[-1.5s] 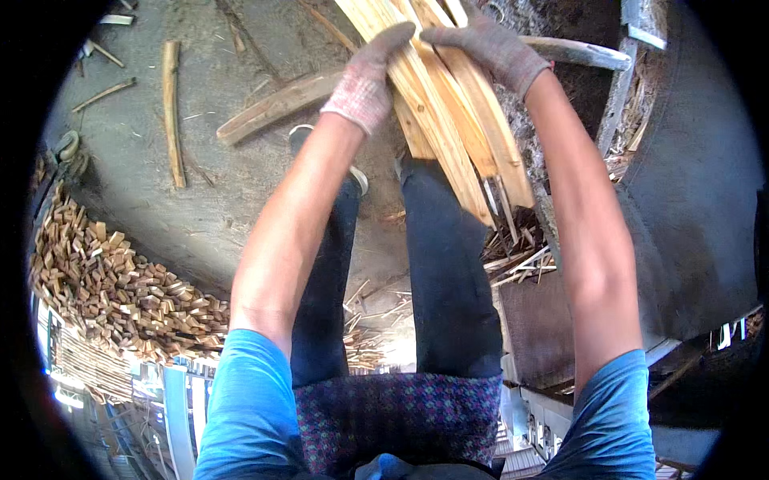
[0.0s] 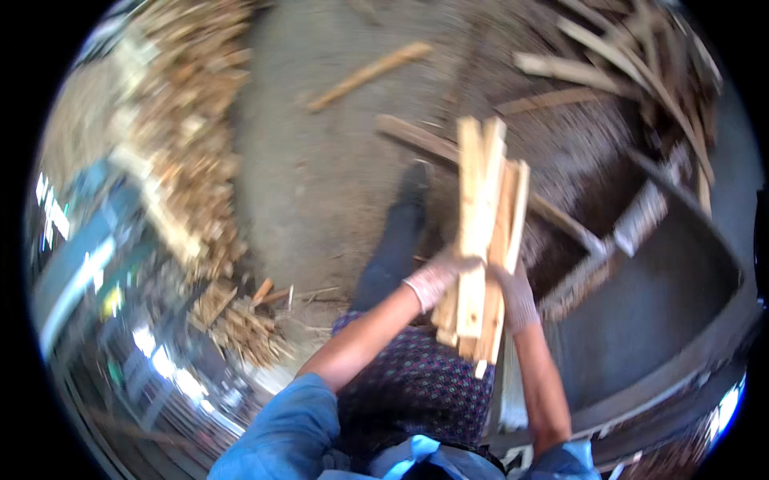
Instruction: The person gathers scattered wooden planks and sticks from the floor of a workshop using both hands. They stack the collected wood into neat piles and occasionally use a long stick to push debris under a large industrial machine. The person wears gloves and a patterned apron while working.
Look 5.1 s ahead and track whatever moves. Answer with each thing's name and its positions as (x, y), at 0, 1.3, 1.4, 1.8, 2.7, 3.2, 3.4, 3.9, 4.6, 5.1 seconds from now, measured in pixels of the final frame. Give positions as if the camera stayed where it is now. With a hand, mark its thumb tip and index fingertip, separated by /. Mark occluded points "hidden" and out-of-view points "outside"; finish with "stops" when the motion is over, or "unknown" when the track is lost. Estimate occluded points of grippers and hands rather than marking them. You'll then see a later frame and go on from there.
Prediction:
bundle of narrow wooden planks: (483, 240) (165, 197) (166, 204) hidden hidden hidden hidden hidden hidden hidden
left hand: (485, 256)/(484, 241) (163, 223)/(180, 218) (207, 237)/(213, 236) (297, 309)/(299, 303) (216, 182)/(224, 170) (210, 141)/(217, 144) (201, 108)/(213, 105) (210, 160)/(219, 159) (273, 230)/(260, 199) (274, 200)/(265, 174)
right hand: (493, 262)/(500, 251) (167, 228)/(163, 193) (215, 227)/(211, 196) (505, 312)/(532, 307) (411, 309)/(421, 305) (383, 294)/(392, 285) (380, 306)/(387, 302) (467, 244)/(493, 233) (437, 64)/(433, 54) (400, 116)/(428, 126)

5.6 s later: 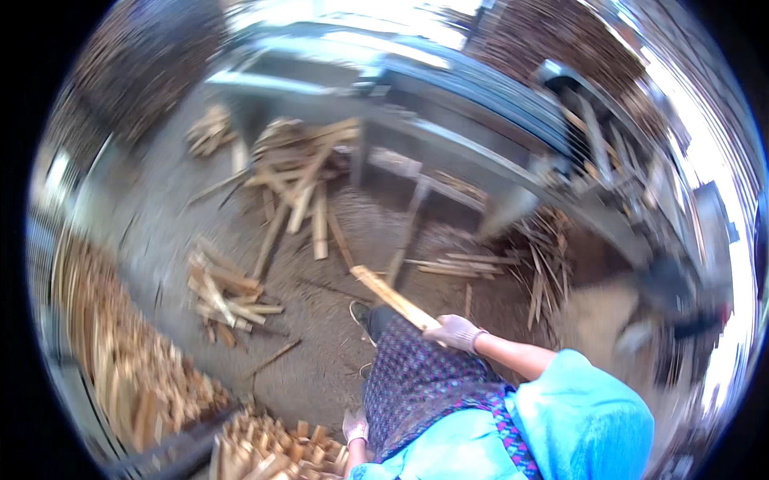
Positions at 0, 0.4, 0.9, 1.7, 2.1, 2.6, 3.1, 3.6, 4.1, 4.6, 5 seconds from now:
single wooden stick: (396, 302) (422, 307) (720, 215) hidden hidden hidden hidden hidden hidden hidden hidden
left hand: (360, 408)/(347, 411) (355, 404)/(341, 402) (384, 365)/(370, 361) (355, 371)/(350, 364) (364, 436)/(361, 436) (324, 425)/(327, 426) (319, 417)/(324, 418) (277, 361)/(277, 359) (240, 340)/(244, 344) (258, 371)/(259, 372) (205, 312)/(213, 317)
right hand: (421, 335)/(435, 335) (456, 347)/(454, 338) (709, 258)/(703, 265) (542, 341)/(543, 346) (484, 340)/(487, 340) (426, 319)/(433, 317) (358, 252)/(368, 250) (386, 252)/(389, 251) (378, 288)/(383, 292) (360, 266)/(364, 266) (311, 242)/(316, 243)

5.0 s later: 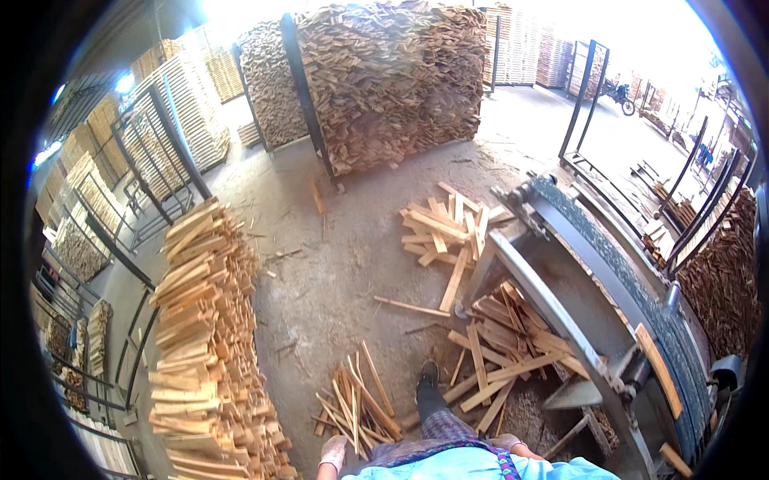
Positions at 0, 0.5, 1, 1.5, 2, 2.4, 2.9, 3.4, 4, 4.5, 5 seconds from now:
left hand: (346, 438)/(348, 441) (342, 383)/(341, 388) (328, 328)/(329, 327) (288, 287)/(293, 285) (299, 249)/(298, 252) (302, 235)/(299, 241) (346, 183)/(344, 187) (350, 163)/(350, 166) (390, 178)/(394, 178) (440, 219)/(453, 216) (433, 220)/(444, 221)
right hand: (488, 448)/(488, 446) (494, 356)/(497, 367) (458, 376)/(461, 378) (403, 307)/(409, 319) (388, 276)/(390, 290) (416, 241)/(421, 252) (369, 254)/(365, 261) (350, 256)/(343, 262) (400, 261)/(408, 278) (423, 256)/(417, 269) (416, 255)/(405, 268)

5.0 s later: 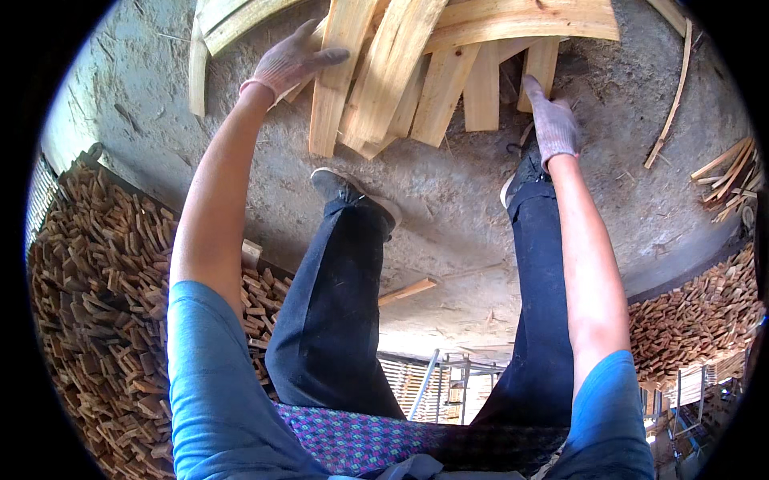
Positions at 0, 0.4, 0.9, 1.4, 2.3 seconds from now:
bundle of wide wooden planks: (402, 62) (405, 74) (416, 76) (403, 90) (463, 253)
left hand: (343, 55)/(314, 25) (359, 63)/(335, 48) (379, 63)/(364, 63) (382, 75)/(388, 67) (442, 208)/(452, 182)
right hand: (524, 76)/(549, 99) (523, 85)/(541, 81) (462, 158)/(477, 145) (475, 102)/(467, 95) (510, 199)/(504, 182)

